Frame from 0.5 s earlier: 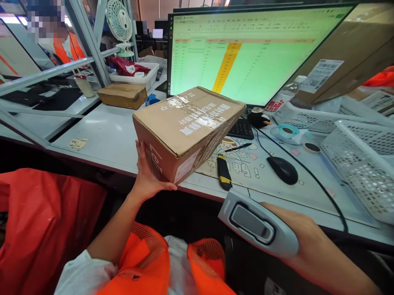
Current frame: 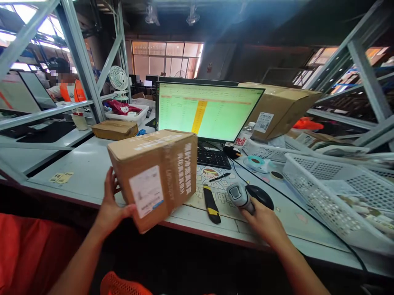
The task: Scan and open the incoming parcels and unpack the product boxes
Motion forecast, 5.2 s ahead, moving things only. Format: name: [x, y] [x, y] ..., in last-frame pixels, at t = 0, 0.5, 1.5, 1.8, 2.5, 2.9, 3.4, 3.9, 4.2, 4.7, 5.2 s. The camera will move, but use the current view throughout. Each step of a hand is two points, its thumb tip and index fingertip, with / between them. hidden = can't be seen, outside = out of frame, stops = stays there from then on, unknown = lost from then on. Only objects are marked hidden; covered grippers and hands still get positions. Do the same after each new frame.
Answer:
brown LeTea cardboard parcel: [155, 176] [114, 176] [127, 181] [142, 183] [145, 181] [144, 181] [144, 181] [145, 186] [136, 174] [151, 173] [135, 183]
grey barcode scanner: [241, 199] [247, 212] stops
black and yellow utility knife: [211, 204] [211, 204] [211, 207] [208, 199] [199, 175] [199, 173] [207, 191] [181, 228] [174, 179] [196, 193] [186, 181]
left hand: [136, 204]/[110, 168] [88, 164]/[91, 168] [108, 156]/[92, 159] [118, 176]/[107, 164] [148, 206]/[144, 183] [148, 207]/[144, 183] [148, 205]/[142, 183] [134, 151]/[130, 151] [104, 174]/[105, 169] [119, 152]/[119, 146] [105, 187]/[96, 180]
right hand: [242, 207]/[244, 198] [240, 172]/[243, 166] [204, 195]/[204, 186] unknown

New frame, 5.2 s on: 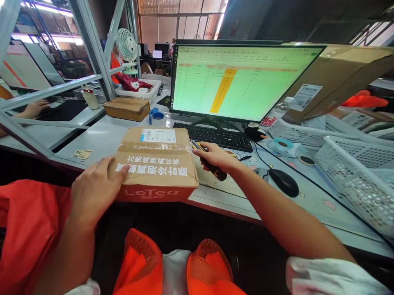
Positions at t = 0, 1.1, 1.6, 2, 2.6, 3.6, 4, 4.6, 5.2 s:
brown LeTea cardboard parcel: [155, 162] [156, 161] [155, 167] [153, 163] [157, 165] [160, 168] [161, 175] [160, 171] [157, 166]
black and yellow utility knife: [209, 161] [193, 146] [111, 148] [144, 148] [207, 171] stops
left hand: [128, 165]/[117, 157] [181, 179]/[181, 179] [189, 182]/[180, 177] [179, 182]/[175, 177] [160, 156]/[158, 147] [182, 138]/[173, 145] [167, 202]/[151, 206] [141, 187]/[140, 176] [121, 179]/[127, 176]
right hand: [193, 151]/[196, 153] [201, 157]/[207, 153] [144, 143]/[141, 142] [170, 144]/[163, 147] [203, 170]/[206, 168] [168, 136]/[165, 129] [165, 133]/[164, 129] [173, 118]/[176, 120] [158, 130]/[158, 135]

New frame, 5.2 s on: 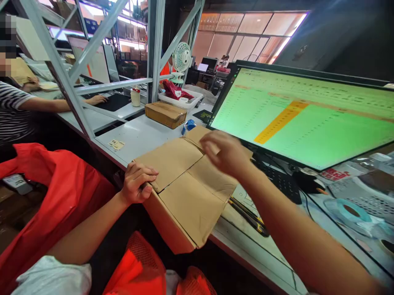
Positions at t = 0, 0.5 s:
right hand: [199, 147]/[196, 151] [185, 167]/[199, 180]

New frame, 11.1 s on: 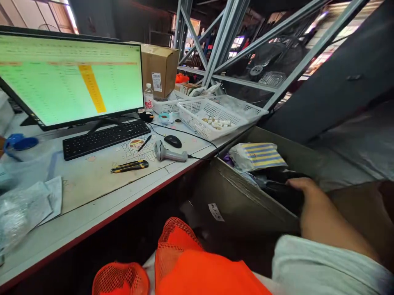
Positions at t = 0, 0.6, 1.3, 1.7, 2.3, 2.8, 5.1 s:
grey barcode scanner: [169, 152] [170, 151] [163, 148] [160, 186] [144, 185] [150, 187] [151, 166]
white and pale blue product box: hidden [1, 159] [53, 189] [78, 177] [64, 176] [71, 181] hidden

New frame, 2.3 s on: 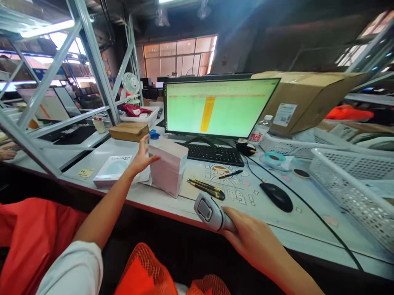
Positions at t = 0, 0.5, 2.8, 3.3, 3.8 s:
grey barcode scanner: [212, 214] [218, 222] [231, 202] [234, 196] [234, 197]
white and pale blue product box: [114, 170] [114, 170] [111, 182] [168, 204] [169, 205]
left hand: [161, 155]/[151, 135] [165, 172]/[156, 169] [106, 191]/[96, 177] [154, 214]/[160, 216] [155, 216]/[160, 216]
right hand: [228, 227]/[219, 217] [234, 239]/[228, 235] unknown

